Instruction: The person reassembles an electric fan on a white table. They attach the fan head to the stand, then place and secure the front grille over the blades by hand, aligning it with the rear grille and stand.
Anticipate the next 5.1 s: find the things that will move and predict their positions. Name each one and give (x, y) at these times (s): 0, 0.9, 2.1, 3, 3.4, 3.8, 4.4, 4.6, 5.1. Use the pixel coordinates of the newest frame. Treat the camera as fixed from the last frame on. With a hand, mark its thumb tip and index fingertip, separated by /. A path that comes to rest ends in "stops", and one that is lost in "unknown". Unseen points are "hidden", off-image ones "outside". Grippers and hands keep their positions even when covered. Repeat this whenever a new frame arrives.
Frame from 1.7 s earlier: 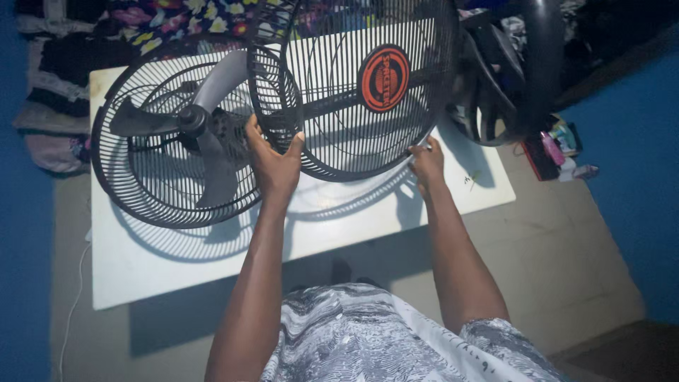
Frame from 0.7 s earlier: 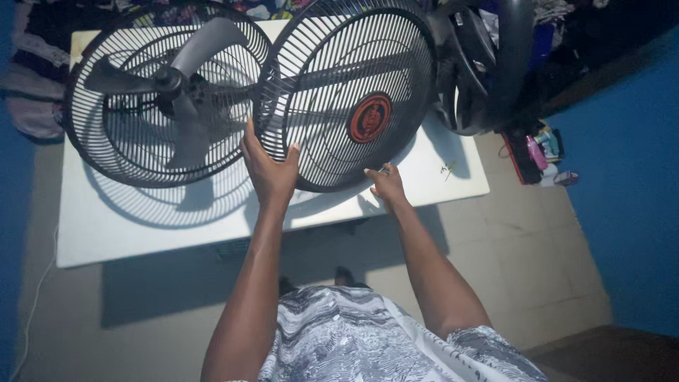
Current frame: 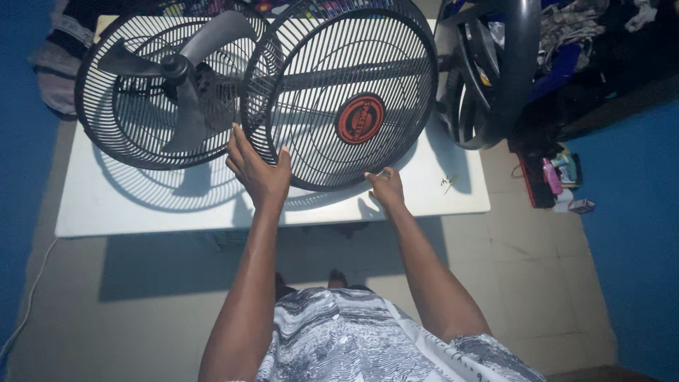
black front fan grille with red logo: (343, 95) (323, 74) stops
grey three-blade fan propeller: (175, 68) (175, 68) (175, 68) (152, 58) (144, 56) (145, 56) (127, 53) (127, 52) (143, 57)
left hand: (285, 150)/(231, 125) (227, 156)/(162, 128) (100, 132)/(61, 120) (94, 127)/(84, 117) (82, 121)/(92, 121) stops
right hand: (367, 175)/(385, 170) (319, 127)/(341, 107) (161, 110)/(186, 83) (107, 109)/(116, 99) (146, 89)/(153, 71) (118, 122)/(144, 107) (132, 96)/(148, 78) (133, 111)/(151, 79) (137, 113)/(154, 119)

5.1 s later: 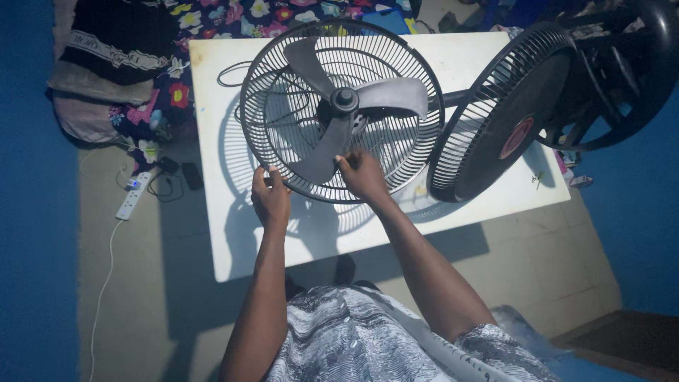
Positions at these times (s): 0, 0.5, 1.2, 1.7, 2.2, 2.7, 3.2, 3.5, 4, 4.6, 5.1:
black front fan grille with red logo: (503, 112) (503, 112) (503, 112) (503, 112) (503, 112) (503, 112) (503, 112) (472, 117) (475, 119) (434, 96) (404, 83)
grey three-blade fan propeller: (344, 101) (343, 100) (345, 100) (345, 99) (358, 116) stops
left hand: (274, 167)/(269, 164) (274, 167)/(268, 164) (274, 166)/(269, 166) (275, 166)/(267, 165) (285, 154)/(264, 137) (398, 143)/(390, 117) (483, 138)/(444, 90) (479, 137)/(443, 108) (484, 140)/(458, 123) (426, 130)/(404, 126) (361, 144)/(343, 141)
right hand: (337, 158)/(347, 163) (385, 153)/(395, 140) (356, 164)/(368, 149) (346, 162)/(363, 137) (370, 159)/(389, 139) (450, 155)/(467, 138) (522, 168)/(534, 157) (524, 175)/(535, 166) (513, 185)/(524, 180) (542, 166)/(533, 171) (530, 148)/(520, 151)

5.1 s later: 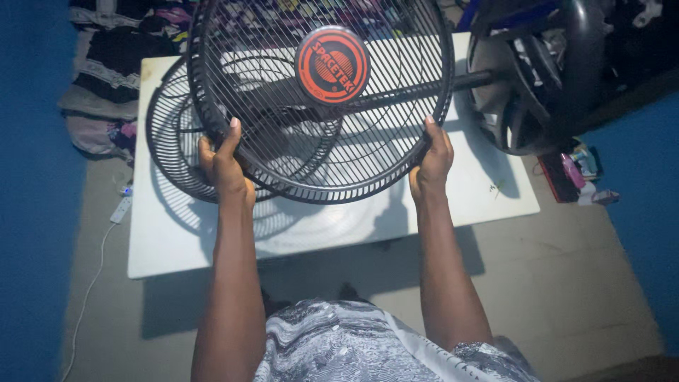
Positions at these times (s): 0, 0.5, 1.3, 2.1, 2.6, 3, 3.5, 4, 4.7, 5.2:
black front fan grille with red logo: (323, 72) (268, 99) (248, 35) (249, 41) (262, 67) (243, 78) (242, 70) (249, 92) (258, 104) (256, 107)
left hand: (235, 123)/(225, 123) (145, 113)/(155, 115) (163, 114)/(173, 128) (164, 116)/(171, 122) (145, 106)/(151, 118) (143, 126)/(141, 143) (154, 124)/(160, 137) (165, 137)/(149, 144) (183, 149)/(170, 154) (185, 151)/(179, 154)
right hand: (431, 122)/(425, 126) (386, 110)/(385, 115) (375, 107)/(351, 99) (381, 92)/(361, 90) (394, 75)/(374, 81) (364, 74)/(354, 82) (339, 78)/(340, 94) (345, 99)/(348, 109) (347, 105)/(363, 114) (344, 110)/(359, 119)

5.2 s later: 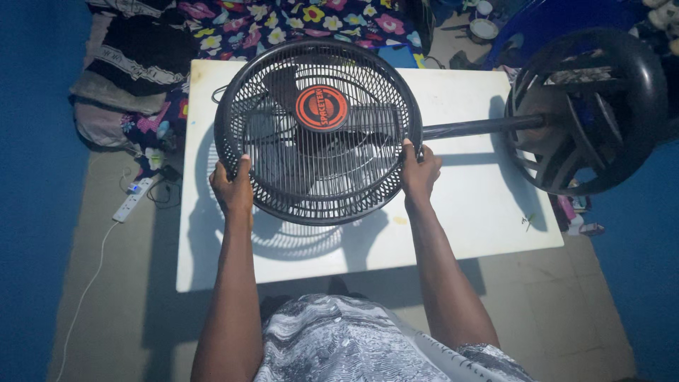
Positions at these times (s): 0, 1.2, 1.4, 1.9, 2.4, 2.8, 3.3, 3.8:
left hand: (246, 159)/(234, 160) (249, 159)/(234, 162) (250, 161)/(234, 163) (251, 153)/(212, 145) (297, 132)/(268, 110) (369, 141)/(358, 116) (462, 189)/(462, 174) (517, 204)/(516, 192)
right hand: (406, 141)/(412, 150) (403, 146)/(417, 152) (402, 145)/(419, 151) (406, 147)/(430, 147) (424, 161)/(442, 154) (458, 183)/(473, 176) (507, 215)/(510, 212) (535, 227)/(535, 228)

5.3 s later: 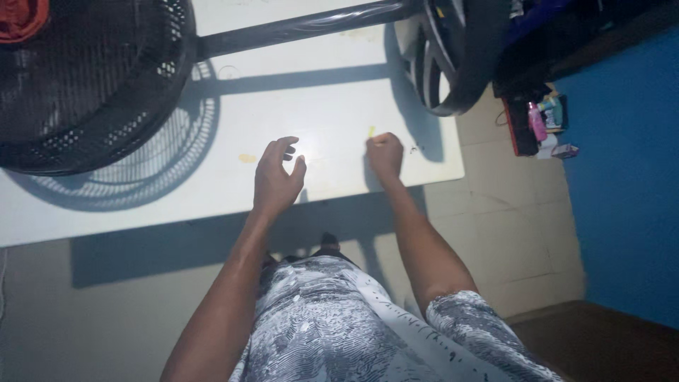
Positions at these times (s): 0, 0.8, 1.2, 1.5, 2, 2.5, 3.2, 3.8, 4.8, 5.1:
small yellow screwdriver: (371, 134) (242, 155) (233, 155) stops
bunch of small dark screws: (414, 147) (414, 147) (414, 147) (414, 147) (393, 149) (389, 146) (308, 139) (280, 149) (260, 157) (260, 157)
small dark screw: hidden hidden hidden hidden hidden hidden (400, 141) (400, 141) (395, 146) (367, 159)
left hand: (301, 160)/(295, 140) (255, 199)/(243, 171) (268, 195)/(254, 166) (275, 194)/(262, 167) (277, 194)/(265, 169) (277, 195)/(265, 171) (269, 196)/(257, 171) (263, 196)/(249, 170) (267, 199)/(255, 173) (270, 200)/(257, 174)
right hand: (370, 141)/(375, 144) (286, 158)/(294, 156) (353, 155)/(358, 155) (382, 152)/(400, 143) (391, 149)/(402, 145) (397, 149)/(394, 148) (325, 145)/(322, 143) (304, 146)/(304, 143) (400, 143)/(406, 145) (373, 160)/(378, 158)

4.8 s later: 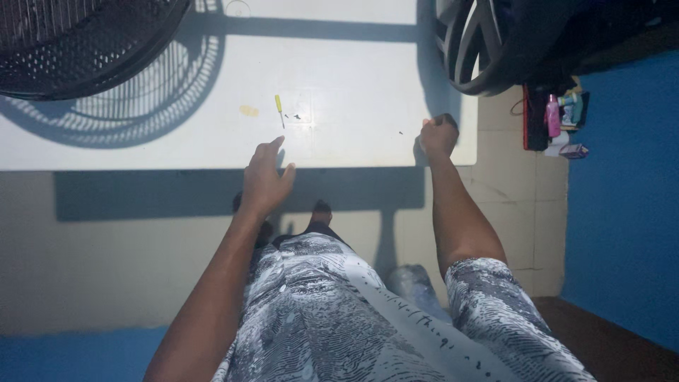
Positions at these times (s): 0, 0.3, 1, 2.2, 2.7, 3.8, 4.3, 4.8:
small dark screw: (429, 122) (402, 133) (330, 120) hidden hidden hidden hidden hidden
small dark screw: (401, 133) (398, 134) (326, 121) hidden hidden hidden hidden hidden
left hand: (291, 166)/(280, 136) (294, 167)/(282, 138) (291, 168)/(280, 138) (285, 170)/(271, 140) (294, 143)/(279, 109) (193, 131)/(177, 84) (1, 81)/outside outside
right hand: (427, 120)/(433, 123) (399, 135)/(405, 133) (333, 120)/(336, 120) (331, 129)/(333, 122) (351, 130)/(346, 120) (285, 68)/(288, 95) (119, 22)/(139, 45) outside

